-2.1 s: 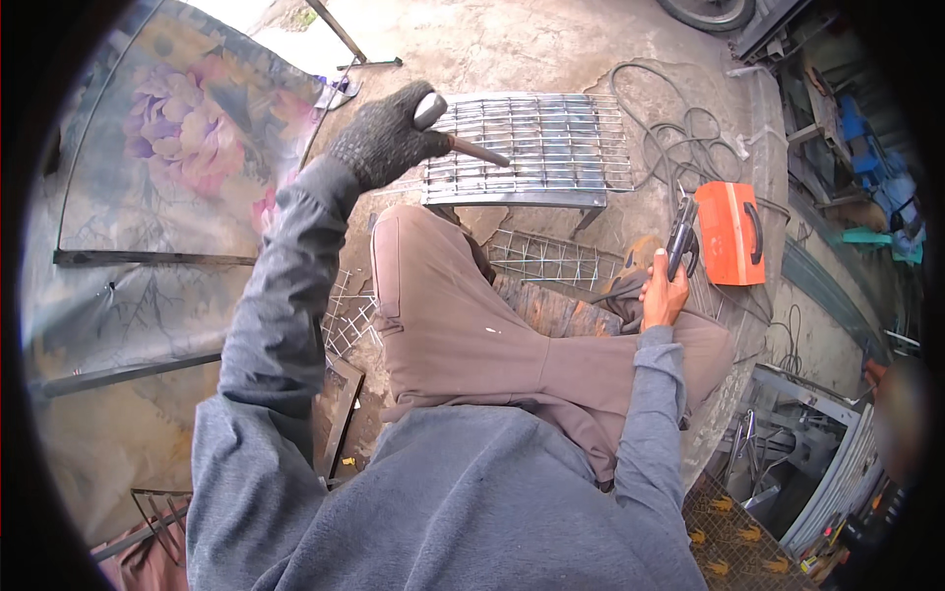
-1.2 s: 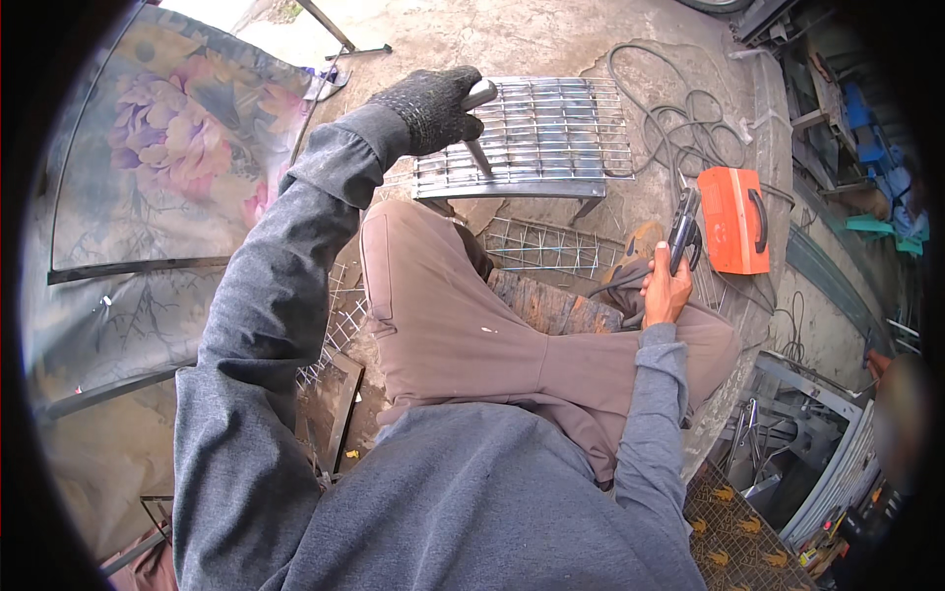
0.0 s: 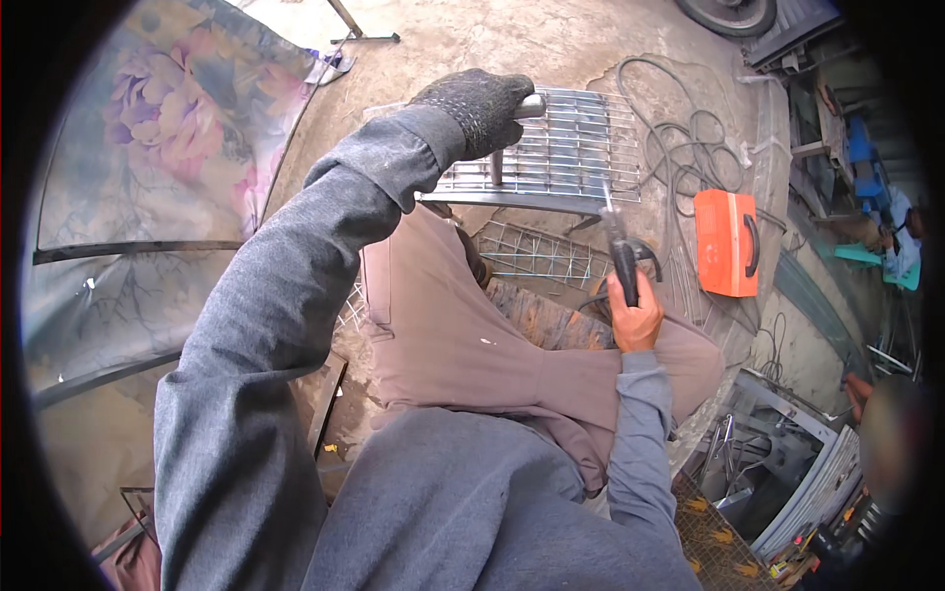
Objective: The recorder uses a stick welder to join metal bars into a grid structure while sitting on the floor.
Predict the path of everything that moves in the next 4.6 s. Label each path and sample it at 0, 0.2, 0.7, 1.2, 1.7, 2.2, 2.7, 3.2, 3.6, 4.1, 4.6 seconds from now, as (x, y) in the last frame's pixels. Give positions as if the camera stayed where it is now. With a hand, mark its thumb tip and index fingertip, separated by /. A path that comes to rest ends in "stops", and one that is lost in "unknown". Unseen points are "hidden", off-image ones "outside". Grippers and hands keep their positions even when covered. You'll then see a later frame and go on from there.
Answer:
black welding electrode holder: (622, 257) (583, 257) (566, 241) (554, 245) stops
right hand: (615, 277)/(627, 268) (586, 278)/(603, 254) (573, 265)/(588, 239) (566, 269)/(577, 243) stops

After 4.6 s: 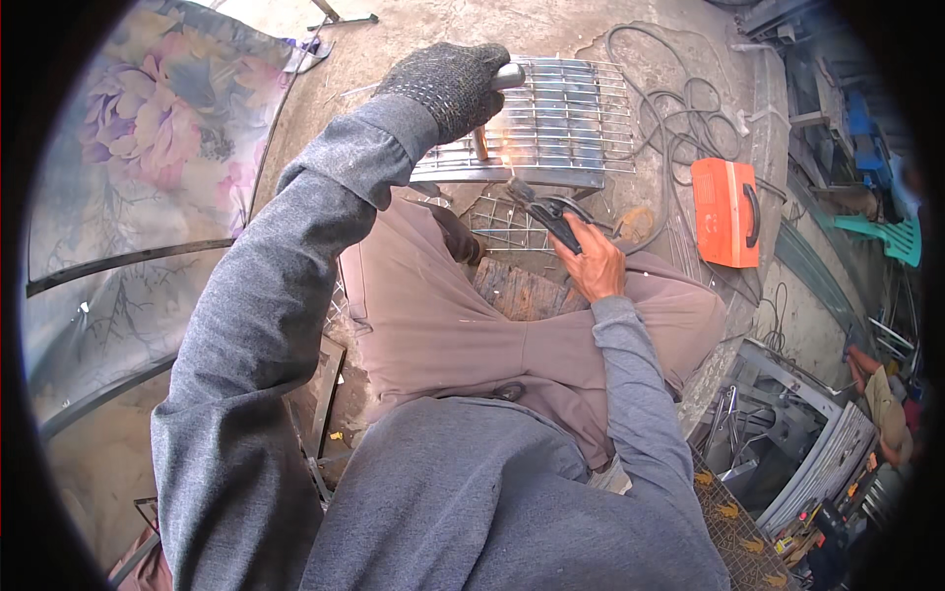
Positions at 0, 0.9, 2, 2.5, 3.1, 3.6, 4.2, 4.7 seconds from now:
metal hammer: (481, 115) (483, 115) (480, 119) (481, 124) (382, 156) (366, 160) (369, 154) (365, 170)
black welding electrode holder: (546, 217) (547, 221) (553, 214) (564, 209) (570, 208) stops
left hand: (498, 98)/(487, 74) (502, 96)/(490, 68) (500, 99)/(493, 70) (495, 105)/(489, 76) (381, 144)/(364, 131) (370, 149)/(343, 144) (374, 155)/(346, 145) (366, 176)/(343, 167)
right hand: (557, 241)/(567, 215) (555, 244)/(566, 218) (559, 237)/(573, 213) (565, 234)/(583, 211) (569, 233)/(589, 212) stops

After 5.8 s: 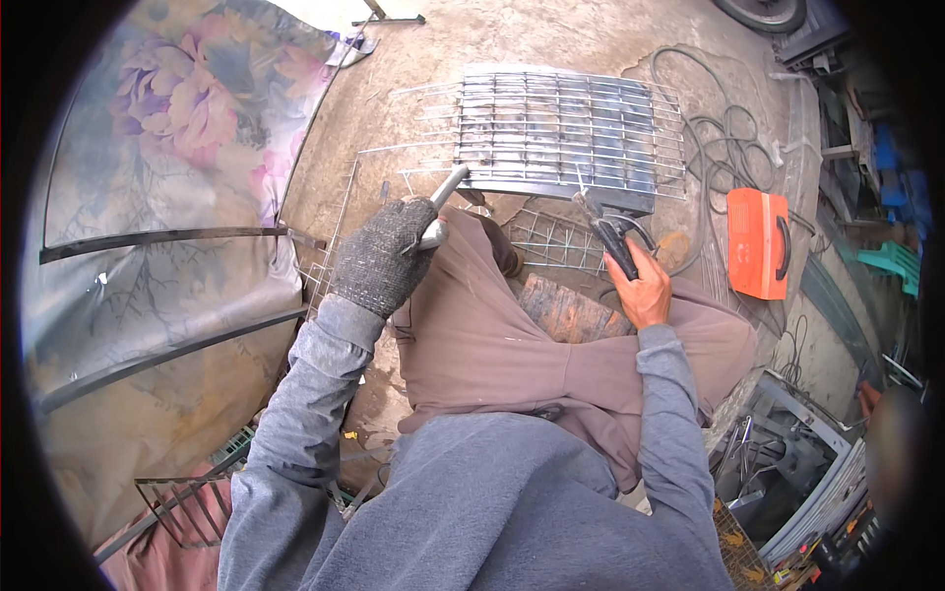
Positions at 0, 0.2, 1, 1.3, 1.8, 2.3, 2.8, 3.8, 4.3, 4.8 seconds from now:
metal hammer: (439, 201) (439, 196) (434, 137) (428, 126) (429, 128) (438, 126) (445, 141) (448, 148) (447, 149) hidden
black welding electrode holder: (608, 236) (603, 237) (603, 237) (600, 236) (599, 236) (578, 240) (579, 239) (561, 232) stops
left hand: (444, 227)/(425, 222) (441, 219)/(424, 213) (436, 118)/(425, 106) (442, 102)/(426, 94) (443, 105)/(424, 97) (420, 111)/(427, 102) (455, 123)/(439, 113) (457, 139)/(437, 126) (458, 138)/(436, 125) unknown
right hand: (609, 260)/(628, 240) (605, 262)/(624, 241) (605, 263)/(623, 241) (605, 263)/(623, 241) (602, 262)/(621, 240) (587, 262)/(599, 235) (588, 263)/(599, 236) (573, 259)/(584, 231) stops

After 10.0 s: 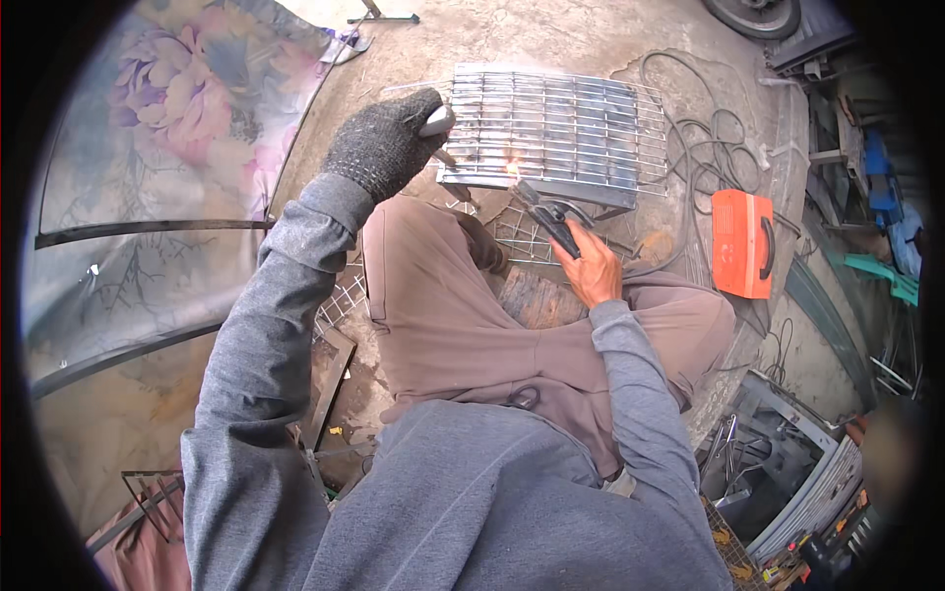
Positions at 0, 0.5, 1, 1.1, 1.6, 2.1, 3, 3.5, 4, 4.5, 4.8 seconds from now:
black welding electrode holder: (549, 220) (519, 219) (514, 219) stops
left hand: (446, 131)/(428, 121) (445, 126)/(431, 117) (444, 126)/(429, 114) (445, 125)/(430, 112) (446, 124)/(430, 111) (442, 124)/(427, 110) (448, 121)/(441, 101) (448, 119)/(438, 99) (453, 118)/(448, 98) (450, 114)/(432, 103) (439, 115)/(428, 101)
right hand: (555, 245)/(569, 223) (531, 245)/(542, 219) (527, 245)/(537, 218) stops

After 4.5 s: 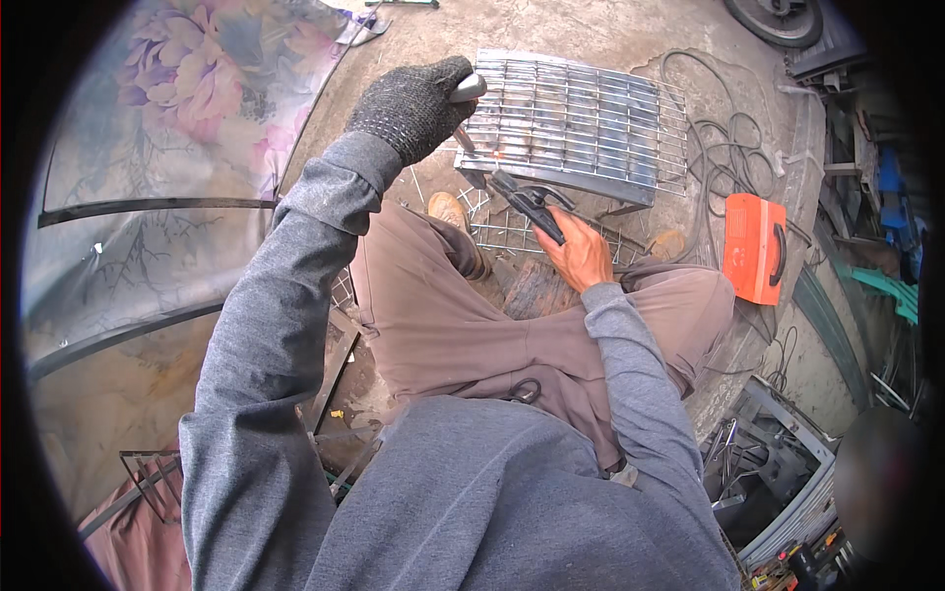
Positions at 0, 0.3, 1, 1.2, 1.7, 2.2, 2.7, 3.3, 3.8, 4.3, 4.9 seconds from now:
black welding electrode holder: (529, 205) (528, 205) (529, 204) (529, 204) (529, 204) (527, 203) (528, 204) (543, 190) (534, 203) (530, 214) (516, 216)
left hand: (473, 100)/(456, 88) (462, 100)/(451, 85) (474, 99)/(457, 87) (474, 100)/(456, 87) (473, 97)/(458, 81) (473, 102)/(457, 87) (472, 97)/(455, 86) (472, 100)/(454, 90) (472, 99)/(458, 84) (482, 96)/(467, 78) (495, 91)/(489, 68)

